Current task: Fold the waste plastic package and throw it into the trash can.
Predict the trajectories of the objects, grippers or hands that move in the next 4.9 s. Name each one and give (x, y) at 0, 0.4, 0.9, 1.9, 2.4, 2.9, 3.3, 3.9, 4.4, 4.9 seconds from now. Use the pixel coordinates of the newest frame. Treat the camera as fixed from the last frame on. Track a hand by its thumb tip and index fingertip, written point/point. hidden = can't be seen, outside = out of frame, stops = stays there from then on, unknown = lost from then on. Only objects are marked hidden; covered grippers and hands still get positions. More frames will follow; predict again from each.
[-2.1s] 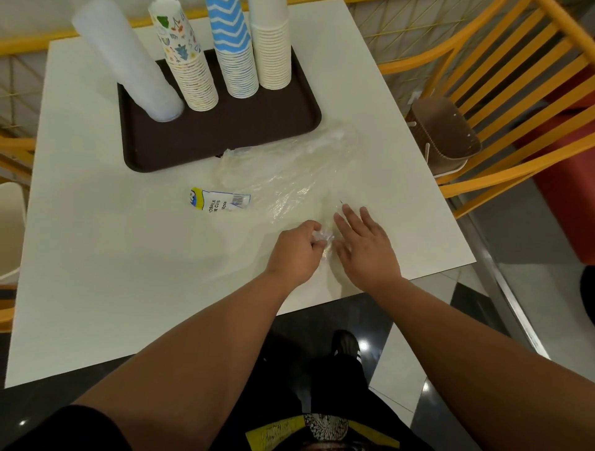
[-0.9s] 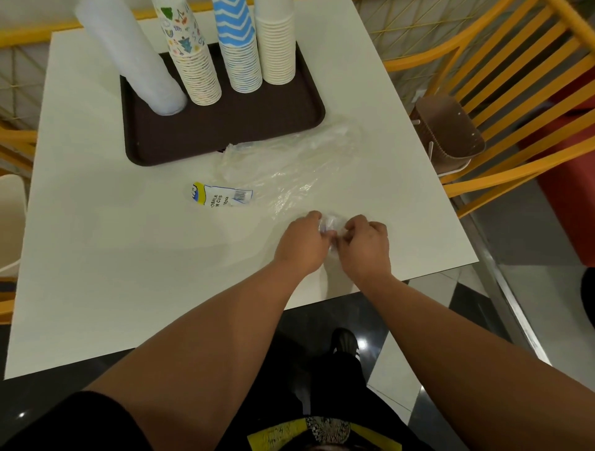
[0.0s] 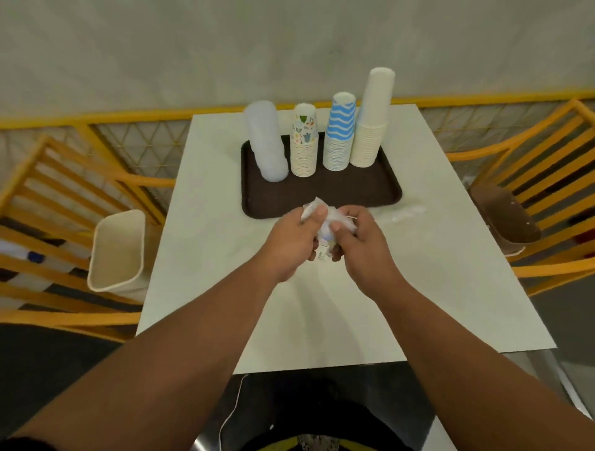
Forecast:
small clear plastic wrapper: (327, 219) (254, 208) (175, 201) (174, 259) hidden hidden hidden hidden hidden hidden
left hand: (323, 206)/(327, 223) (239, 191)/(256, 208) (155, 188)/(175, 197) (164, 261)/(163, 267) unknown
right hand: (335, 223)/(334, 215) (256, 189)/(251, 207) (174, 179)/(174, 196) (148, 217)/(150, 222) (147, 217)/(151, 219) (115, 200)/(123, 192) (196, 198)/(195, 194) (376, 273)/(372, 266) (375, 275)/(378, 259) (404, 236)/(394, 267)

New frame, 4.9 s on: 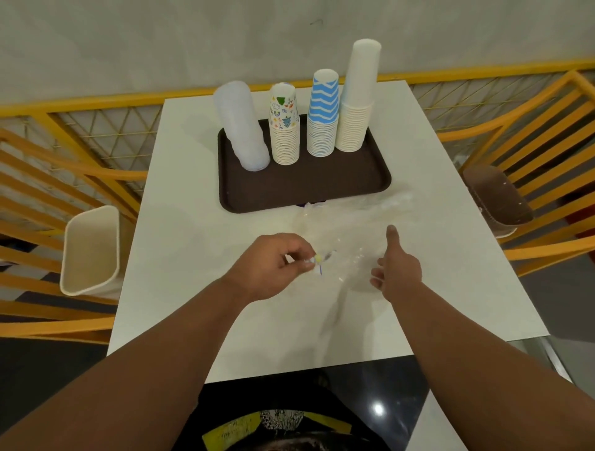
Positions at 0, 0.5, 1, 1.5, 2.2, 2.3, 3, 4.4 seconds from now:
clear plastic bag with printed label: (344, 253) (343, 265) (339, 272) (313, 236) (292, 238) (296, 236) (329, 231) (300, 213)
left hand: (311, 263)/(313, 265) (316, 300)/(297, 297) (350, 229)/(339, 204) (315, 196)/(310, 203) (270, 184)/(280, 193) (263, 183)/(273, 194) (290, 173)/(291, 155) (249, 160)/(257, 182)
right hand: (392, 226)/(382, 259) (382, 261)/(376, 256) (373, 258)/(375, 253) (337, 206)/(330, 215) (312, 196)/(303, 201) (327, 187)/(321, 191) (316, 178)/(307, 183) (327, 168)/(330, 159)

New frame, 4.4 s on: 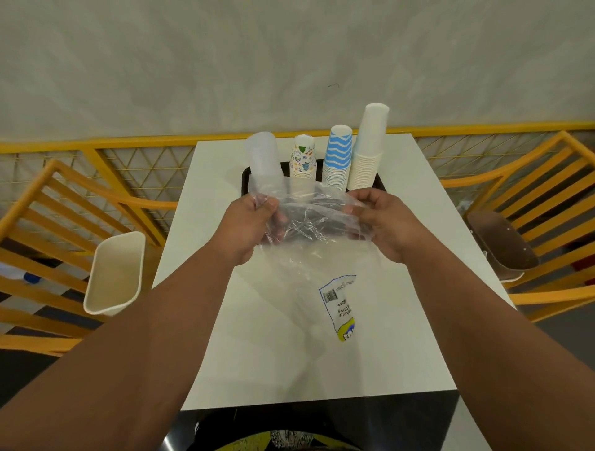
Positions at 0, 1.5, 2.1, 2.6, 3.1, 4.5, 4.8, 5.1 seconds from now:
clear plastic bag with printed label: (316, 246) (290, 328) (286, 303) (301, 312) (295, 307) (300, 299) (299, 308) (329, 304)
left hand: (276, 199)/(282, 217) (254, 342)/(249, 341) (253, 288)/(251, 282) (273, 328)/(287, 312) (261, 311)/(267, 312) (249, 308)/(267, 298) (250, 318)/(259, 318) (288, 283)/(302, 272)
right hand: (343, 209)/(345, 201) (298, 340)/(298, 311) (305, 297)/(314, 318) (313, 315)/(324, 304) (311, 318)/(311, 319) (323, 319)/(330, 292) (294, 330)/(319, 303) (309, 317)/(309, 321)

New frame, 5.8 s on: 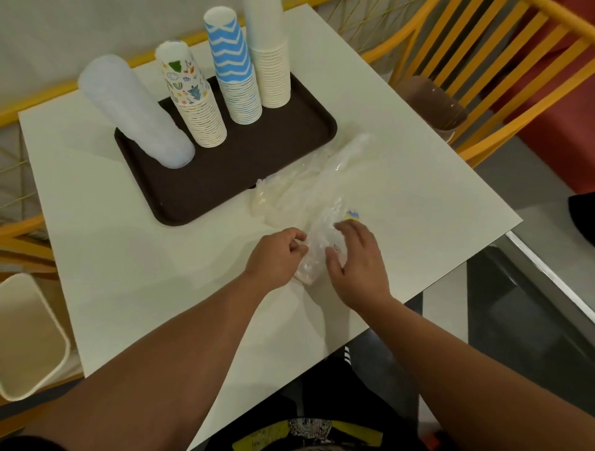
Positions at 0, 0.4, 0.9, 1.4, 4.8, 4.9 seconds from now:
clear plastic bag with printed label: (323, 240) (317, 256) (335, 249) (336, 253) (46, 339) (46, 339)
left hand: (305, 244)/(304, 236) (275, 274)/(310, 254) (317, 244)/(318, 238) (334, 232)/(320, 224) unknown
right hand: (330, 244)/(338, 224) (329, 268)/(328, 235) (339, 258)/(341, 273) (347, 242)/(351, 240) outside outside

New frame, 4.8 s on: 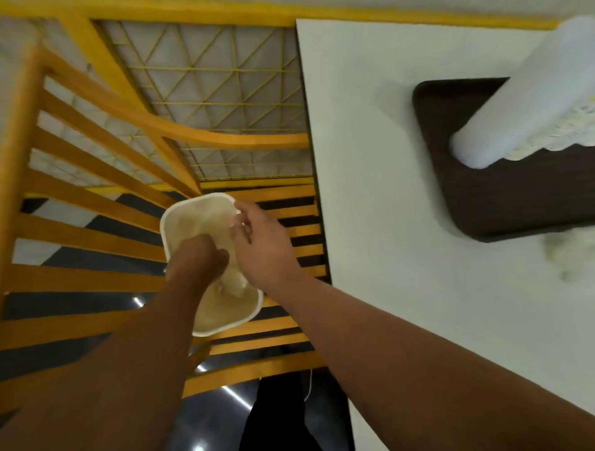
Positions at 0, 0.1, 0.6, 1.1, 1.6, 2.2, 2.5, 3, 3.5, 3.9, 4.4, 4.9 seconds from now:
plain translucent plastic sleeve: outside outside outside outside outside (571, 335) outside outside outside outside (582, 323) (576, 305)
right hand: (234, 218)/(235, 202) (255, 221)/(249, 202) (589, 270)/(574, 251) outside outside outside outside outside outside outside outside outside

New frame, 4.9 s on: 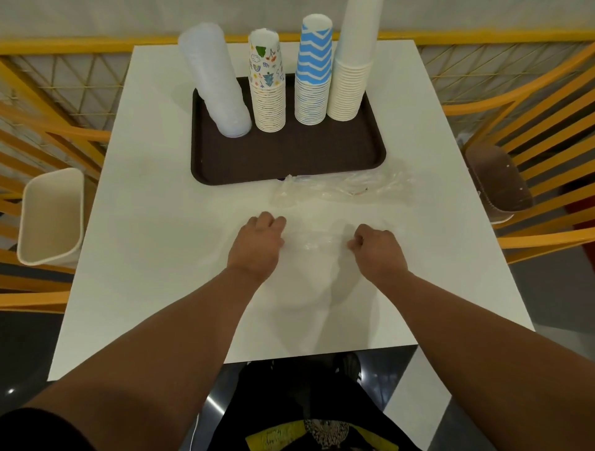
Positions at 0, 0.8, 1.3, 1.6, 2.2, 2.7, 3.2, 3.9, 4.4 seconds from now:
plain translucent plastic sleeve: (318, 244) (318, 249) (313, 245) (333, 232) (366, 243) (359, 250) (378, 251) (352, 231) (268, 182)
left hand: (276, 235)/(282, 219) (279, 257)/(299, 236) (276, 235)/(299, 225) (323, 174)/(337, 172) (352, 241)/(357, 241) (344, 239)/(359, 224) (374, 242)/(369, 240) (348, 232)/(345, 242) (229, 168)/(234, 163)
right hand: (355, 237)/(360, 244) (329, 268)/(333, 233) (307, 274)/(326, 235) (323, 256)/(332, 240) (358, 257)/(356, 251) (366, 267)/(368, 247) (380, 258)/(382, 259) (362, 226)/(387, 217) (295, 167)/(297, 185)

